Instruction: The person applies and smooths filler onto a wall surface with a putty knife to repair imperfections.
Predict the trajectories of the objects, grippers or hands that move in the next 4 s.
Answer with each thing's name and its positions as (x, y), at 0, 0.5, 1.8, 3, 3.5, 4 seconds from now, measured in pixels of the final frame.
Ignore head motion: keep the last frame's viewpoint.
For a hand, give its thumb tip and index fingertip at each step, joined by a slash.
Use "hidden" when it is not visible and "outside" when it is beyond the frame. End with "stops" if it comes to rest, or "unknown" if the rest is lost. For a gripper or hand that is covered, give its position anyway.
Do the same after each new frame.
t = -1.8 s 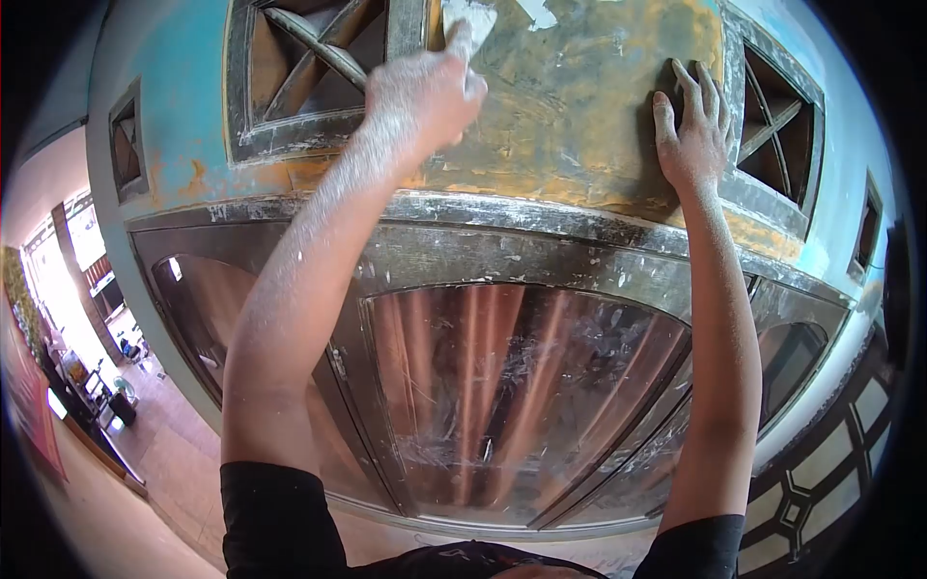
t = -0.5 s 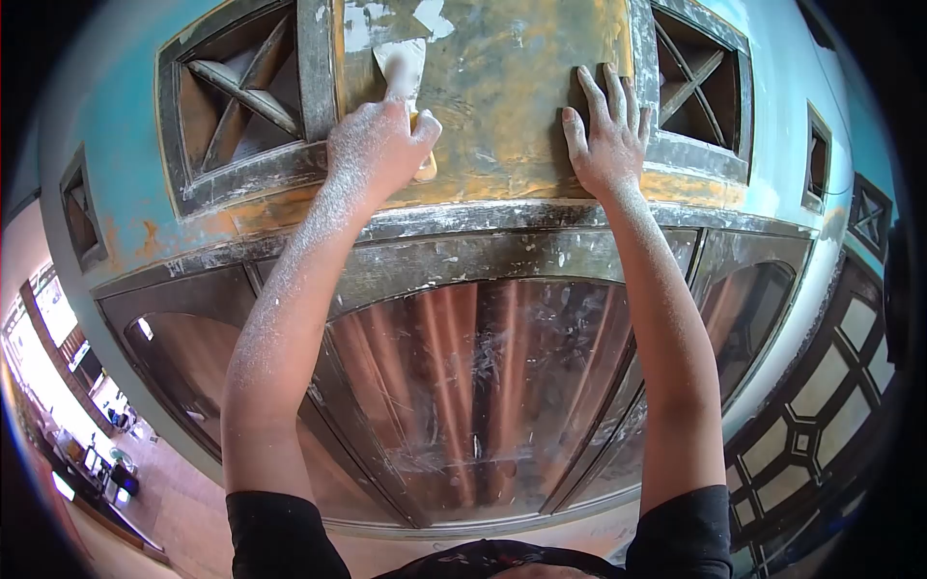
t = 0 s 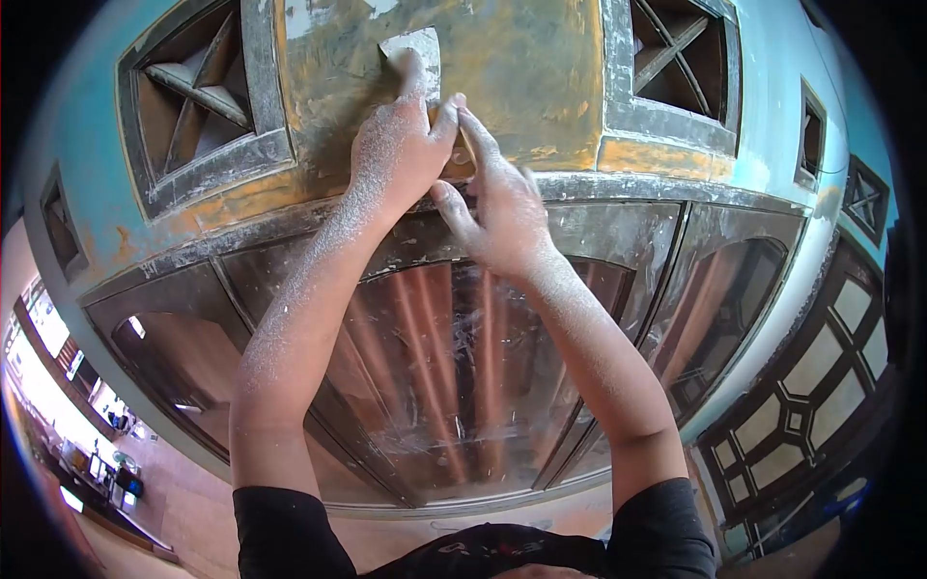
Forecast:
putty knife with wooden handle: (420, 84) (496, 61) (496, 10) (413, 151) (396, 147) (338, 174)
left hand: (453, 102)/(411, 58) (392, 70)/(393, 29) (361, 23)/outside (291, 217)/(270, 170) (209, 237)/(182, 204) (209, 242)/(180, 210)
right hand: (436, 190)/(461, 112) (507, 124)/(521, 70) (487, 26)/outside (449, 195)/(402, 154) (414, 176)/(376, 145) (356, 194)/(328, 180)

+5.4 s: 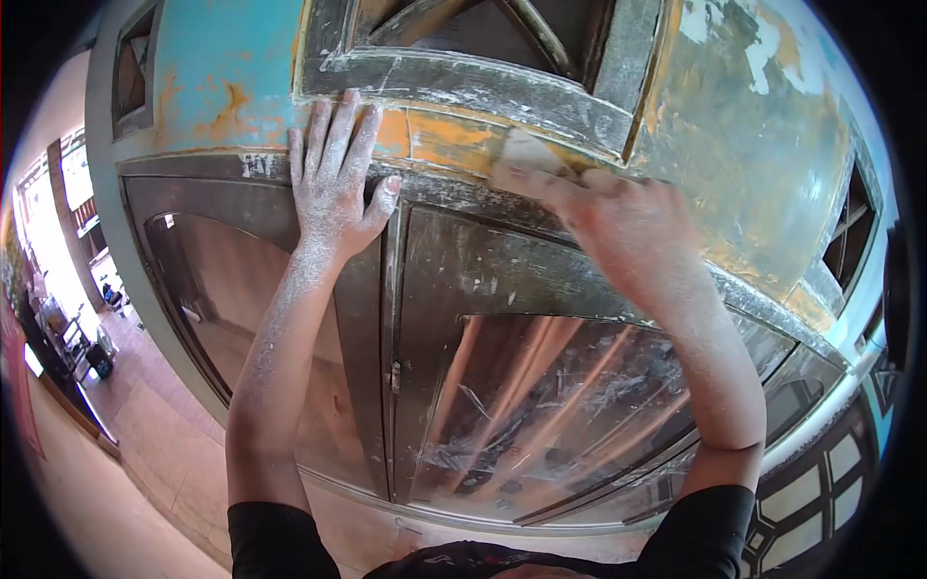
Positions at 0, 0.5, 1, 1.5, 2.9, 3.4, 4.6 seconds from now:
putty knife with wooden handle: (547, 166) (518, 151) (494, 151) (453, 140) (399, 128) (331, 112) (374, 125)
right hand: (582, 201)/(522, 164) (562, 182)/(500, 151) (533, 187)/(480, 156) (506, 168)/(451, 146) (418, 138)/(400, 129) (346, 127)/(345, 110) (410, 142)/(390, 133)

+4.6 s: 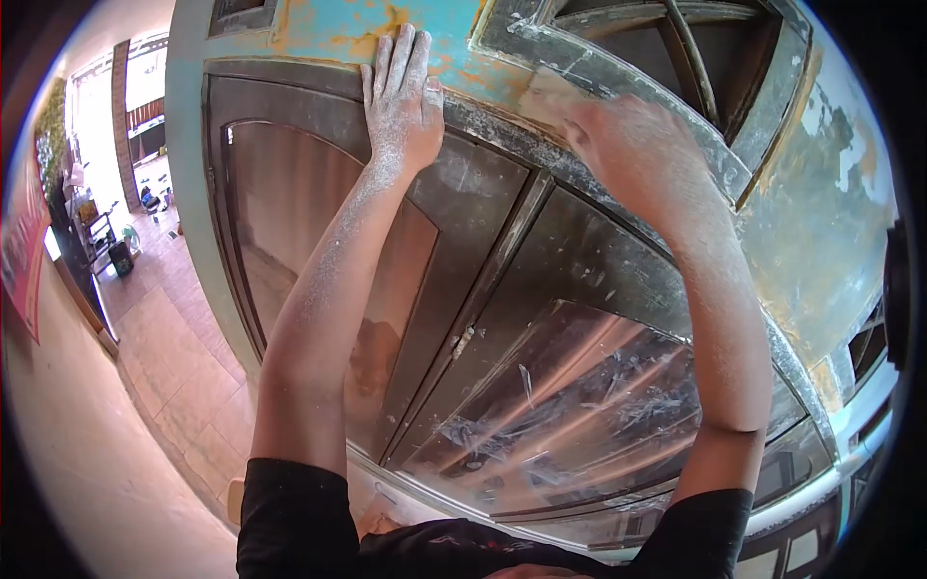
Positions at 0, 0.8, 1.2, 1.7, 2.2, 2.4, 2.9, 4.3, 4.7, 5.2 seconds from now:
putty knife with wooden handle: (555, 100) (517, 86) (492, 75) (481, 74) (450, 66) (443, 66) (446, 68) (745, 272) (764, 325) (770, 343)
left hand: (435, 81)/(425, 34) (421, 78)/(408, 34) (399, 75)/(372, 41) (392, 76)/(358, 48) (383, 81)/(345, 57) (383, 81)/(345, 57) (384, 77)/(349, 52) (538, 168)/(547, 101) (663, 276)/(708, 219) (704, 294)/(744, 252)
right hand: (587, 129)/(564, 113) (557, 125)/(524, 109) (520, 108)/(494, 94) (508, 112)/(493, 99) (483, 110)/(468, 86) (473, 102)/(460, 92) (474, 96)/(448, 82) (732, 297)/(735, 269) (750, 340)/(761, 314) (756, 354)/(770, 332)

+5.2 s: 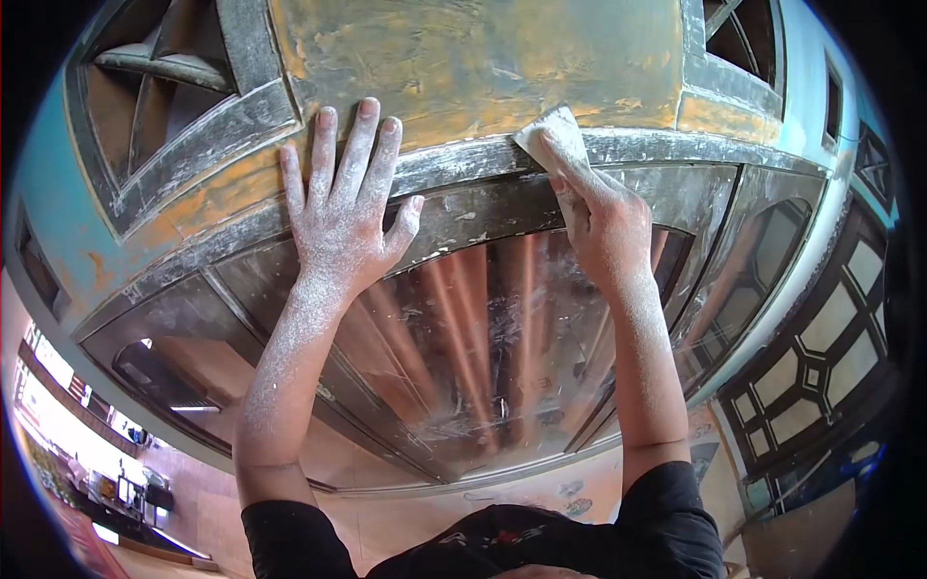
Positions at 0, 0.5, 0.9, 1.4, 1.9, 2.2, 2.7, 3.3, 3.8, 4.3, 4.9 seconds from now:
putty knife with wooden handle: (563, 153) (503, 140) (473, 137) (593, 148) (721, 155) (723, 156) (748, 155) (764, 164) (789, 142) (788, 158) (798, 155)
left hand: (409, 198)/(393, 121) (404, 196)/(375, 120) (400, 193)/(362, 121) (484, 183)/(465, 97) (593, 166)/(610, 93) (636, 125)/(660, 63) (629, 119)/(656, 58) (610, 113)/(646, 51) (639, 131)/(676, 71) (729, 168)/(752, 131) (732, 165)/(753, 130)
right hand: (557, 182)/(548, 143) (521, 177)/(501, 150) (504, 185)/(488, 164) (607, 188)/(602, 177) (713, 176)/(714, 145) (718, 175)/(716, 153) (737, 169)/(739, 141) (758, 181)/(763, 154) (786, 155)/(788, 135) (788, 169)/(786, 153) (797, 161)/(797, 150)

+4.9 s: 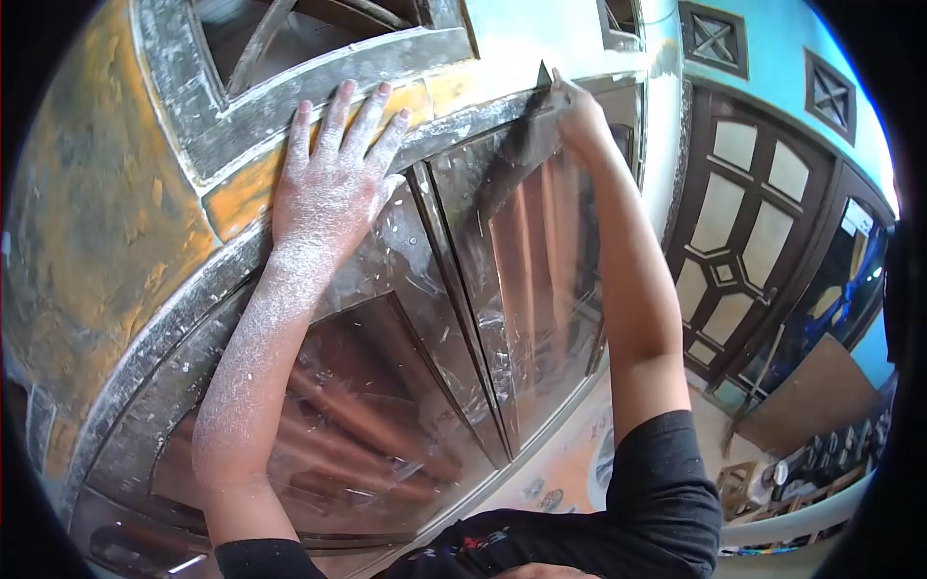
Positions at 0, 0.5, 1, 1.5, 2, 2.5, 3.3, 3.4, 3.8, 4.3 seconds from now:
putty knife with wooden handle: (553, 81) (503, 83) (172, 241) (61, 279) hidden hidden hidden hidden hidden hidden
left hand: (394, 180)/(403, 112) (385, 188)/(386, 138) (127, 278)/(96, 219) (42, 275)/(27, 252) unknown
right hand: (551, 89)/(553, 74) (505, 97)/(506, 69) (208, 267)/(162, 220) (120, 303)/(68, 283) unknown

